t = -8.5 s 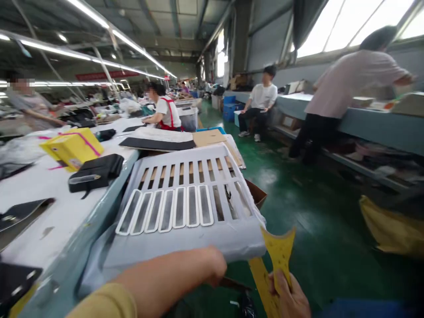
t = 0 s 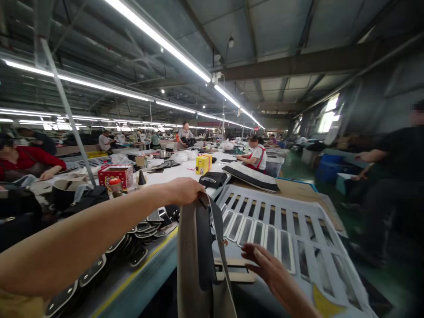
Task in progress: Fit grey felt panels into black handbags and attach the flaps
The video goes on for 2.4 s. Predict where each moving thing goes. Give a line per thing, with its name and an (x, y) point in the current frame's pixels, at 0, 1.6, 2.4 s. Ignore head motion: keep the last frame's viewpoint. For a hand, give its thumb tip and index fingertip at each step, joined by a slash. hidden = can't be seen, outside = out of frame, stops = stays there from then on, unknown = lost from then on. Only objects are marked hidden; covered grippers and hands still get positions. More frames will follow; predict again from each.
slotted wooden insert: (233, 269) (231, 284) (223, 279)
black handbag with beige lining: (201, 256) (329, 307) (255, 197)
left hand: (197, 195)/(203, 197) (210, 300)/(227, 271) (207, 246)/(228, 256)
right hand: (255, 249)/(245, 247) (369, 276)/(366, 271) (288, 209)/(285, 202)

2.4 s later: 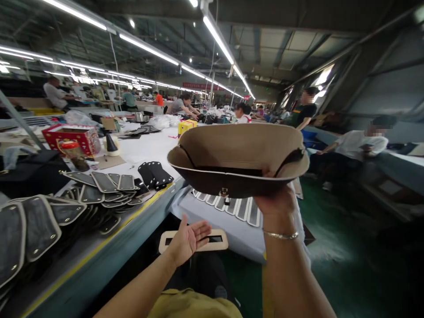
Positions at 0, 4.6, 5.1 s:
black handbag with beige lining: (238, 163) (198, 257) (196, 255)
left hand: (183, 213)/(205, 220) (168, 236)/(173, 237) (167, 228)/(170, 235)

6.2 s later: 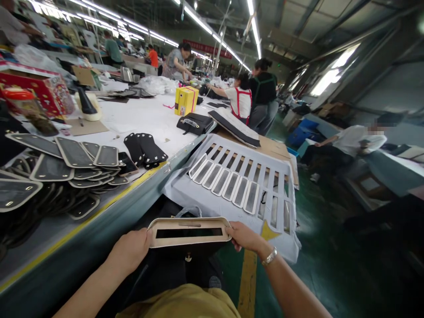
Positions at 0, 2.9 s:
black handbag with beige lining: (189, 252) (183, 259)
right hand: (225, 230)/(230, 236) (241, 228)/(240, 230)

